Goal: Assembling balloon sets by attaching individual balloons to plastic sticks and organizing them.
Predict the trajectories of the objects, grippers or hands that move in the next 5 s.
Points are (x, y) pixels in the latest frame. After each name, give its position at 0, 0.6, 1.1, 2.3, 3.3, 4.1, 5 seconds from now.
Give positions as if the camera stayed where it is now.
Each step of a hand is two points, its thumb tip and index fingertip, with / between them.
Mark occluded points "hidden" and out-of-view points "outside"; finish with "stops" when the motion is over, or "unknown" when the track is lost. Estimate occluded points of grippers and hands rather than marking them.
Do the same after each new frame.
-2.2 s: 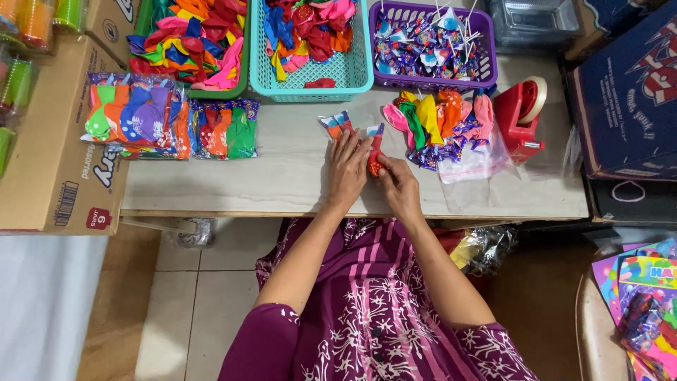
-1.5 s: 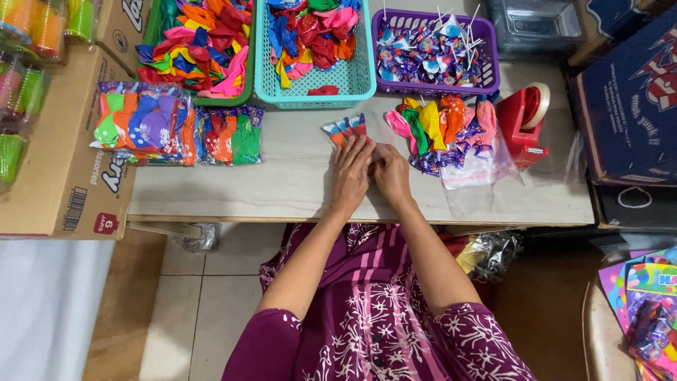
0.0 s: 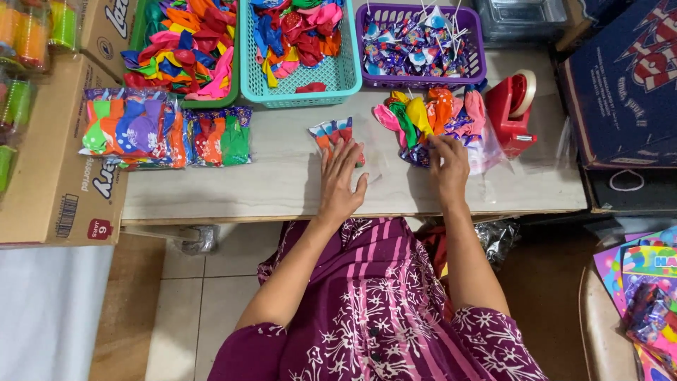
yellow balloon on stick: (421, 122) (394, 169) (366, 171) (370, 161) (355, 128) (360, 131) (360, 146)
left hand: (366, 174)/(364, 145) (400, 173)/(399, 160) (373, 165)/(367, 166) (370, 150)/(374, 138) (369, 149)/(377, 136) (367, 150)/(373, 135) (340, 146)/(343, 128)
right hand: (433, 148)/(429, 137) (418, 148)/(417, 133) (373, 189)/(375, 180) (372, 170)/(369, 169) (368, 166)/(369, 150) (376, 169)/(370, 157) (445, 141)/(440, 134)

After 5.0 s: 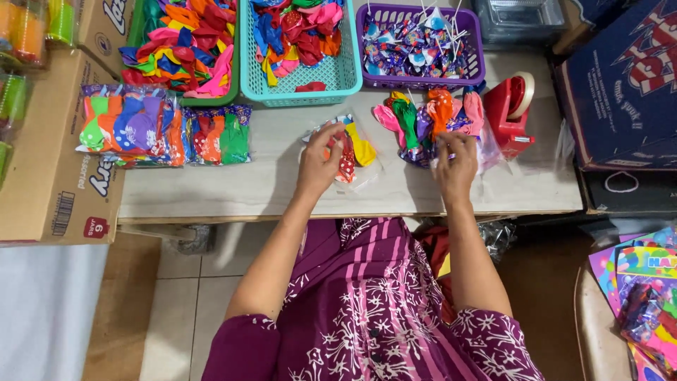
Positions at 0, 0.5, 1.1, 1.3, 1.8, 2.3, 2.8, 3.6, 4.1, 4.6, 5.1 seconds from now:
orange balloon on stick: (439, 124) (406, 171) (362, 191) (370, 198) (391, 187) (376, 163) (373, 158) (369, 150) (352, 127) (351, 123) (363, 138)
left hand: (340, 145)/(344, 127) (404, 181)/(408, 153) (370, 184)/(366, 179) (379, 193)/(374, 188) (366, 163)/(368, 138) (371, 146)/(376, 135) (370, 144)/(374, 135) (366, 143)/(371, 134) (366, 146)/(375, 134) (370, 144)/(378, 134) (343, 166)/(349, 140)
right hand: (444, 141)/(439, 134) (429, 154)/(425, 151) (378, 208)/(377, 203) (387, 214)/(385, 208) (407, 202)/(406, 197) (381, 166)/(378, 165) (371, 166)/(371, 161) (370, 165)/(369, 158) (366, 161)/(367, 153) (368, 148)/(369, 145) (383, 167)/(379, 158)

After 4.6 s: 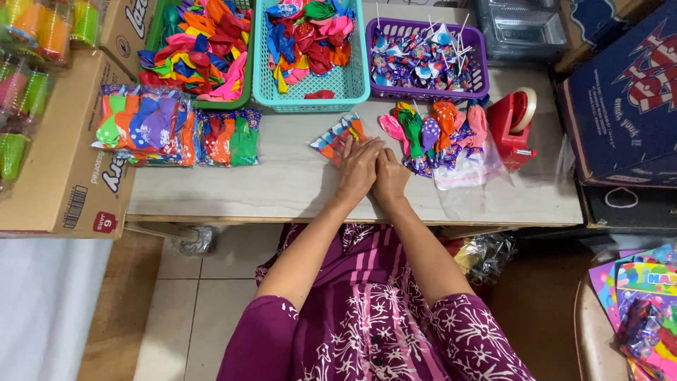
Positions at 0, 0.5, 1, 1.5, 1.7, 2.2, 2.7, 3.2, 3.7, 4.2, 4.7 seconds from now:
orange balloon on stick: (359, 130) (371, 147) stops
left hand: (377, 151)/(384, 142) (349, 172)/(356, 147) (359, 162)/(360, 150) (359, 185)/(339, 148) (348, 176)/(340, 149) (346, 169)/(347, 154) (350, 171)/(355, 155) (364, 176)/(360, 147) (383, 167)/(376, 144) (379, 176)/(372, 139) (352, 181)/(341, 148)
right hand: (374, 155)/(375, 152) (388, 173)/(385, 165) (375, 177)/(368, 158) (384, 177)/(390, 156) (373, 169)/(383, 144) (374, 166)/(376, 155) (379, 174)/(386, 156) (384, 176)/(387, 159) (389, 173)/(391, 157) (391, 175)/(392, 159) (367, 181)/(386, 154)

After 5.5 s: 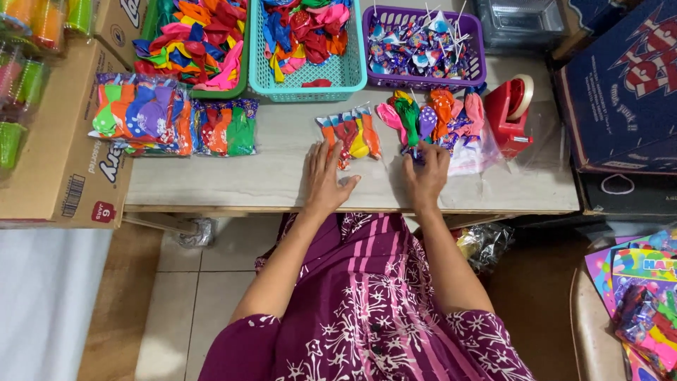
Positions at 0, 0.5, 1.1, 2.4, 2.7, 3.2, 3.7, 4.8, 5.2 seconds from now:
green balloon on stick: (409, 124) (397, 133) (353, 164) (366, 179) (359, 171) (335, 138) (326, 131) (321, 126) (321, 126)
purple dotted balloon on stick: (426, 125) (426, 125) (426, 125) (426, 125) (426, 125) (426, 125) (426, 125) (427, 121) (417, 140)
left hand: (358, 180)/(340, 142) (345, 161)/(342, 137) (344, 149)/(343, 148) (340, 158)/(347, 145) (341, 158)/(349, 143) (346, 156)/(352, 144) (348, 156)/(354, 143) (358, 170)/(355, 149) (357, 173)/(350, 139)
right hand: (408, 157)/(417, 144) (431, 145)/(426, 137) (354, 182)/(362, 164) (378, 192)/(379, 189) (369, 180)/(370, 175) (351, 160)/(352, 156) (343, 157)/(351, 159) (428, 142)/(418, 131) (428, 142)/(425, 138)

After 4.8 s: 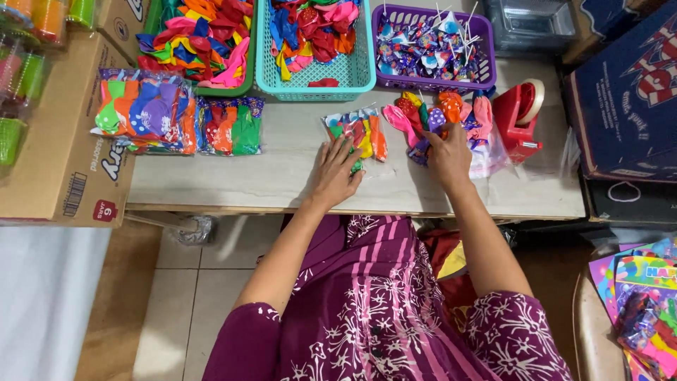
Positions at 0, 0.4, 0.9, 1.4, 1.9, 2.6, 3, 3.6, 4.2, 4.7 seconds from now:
purple dotted balloon on stick: (435, 125) (425, 144) (387, 198) (385, 195) (368, 167) (358, 129) (353, 128) stops
teal balloon on stick: (424, 115) (424, 115) (424, 115) (424, 115) (424, 115) (424, 115) (424, 115) (424, 115) (435, 130) (415, 155)
left hand: (364, 173)/(361, 151) (363, 175)/(357, 142) (362, 176)/(355, 144) (361, 158)/(366, 142) (365, 154)/(368, 141) (364, 152)/(368, 139) (363, 152)/(366, 138) (361, 151)/(367, 138) (362, 171)/(364, 152) (365, 152)/(365, 132)
right hand: (435, 146)/(425, 134) (436, 146)/(433, 142) (389, 200)/(390, 191) (394, 209)/(395, 202) (375, 175)/(372, 171) (367, 156)/(363, 152) (364, 151)/(360, 147) (362, 146)/(360, 138) (428, 150)/(440, 134) (427, 151)/(426, 134)

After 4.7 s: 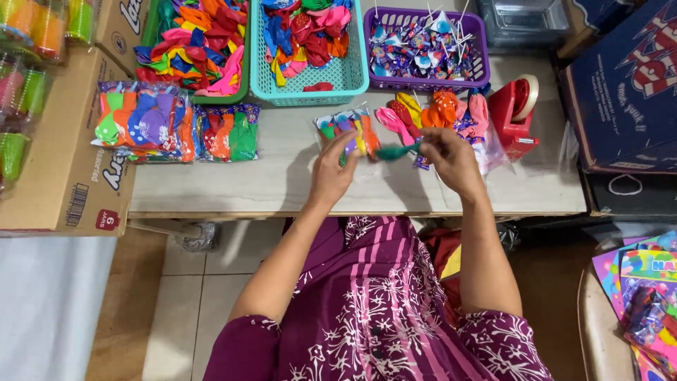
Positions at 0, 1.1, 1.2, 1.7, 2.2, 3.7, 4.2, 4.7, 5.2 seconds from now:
teal balloon on stick: (399, 151) (401, 173) (398, 181) (374, 180) (365, 156) (358, 127) (361, 130) stops
left hand: (359, 151)/(359, 132) (363, 169)/(361, 129) (361, 165)/(369, 139) (361, 143)/(365, 135) (366, 146)/(371, 136) (357, 161)/(366, 138) (351, 164)/(365, 144) (360, 168)/(366, 140) (331, 149)/(340, 130)
right hand: (421, 149)/(420, 132) (412, 190)/(413, 182) (407, 196)/(409, 188) (388, 196)/(383, 192) (367, 165)/(360, 159) (365, 168)/(363, 152) (362, 170)/(367, 149) (388, 161)/(377, 151) (419, 133)/(421, 126)

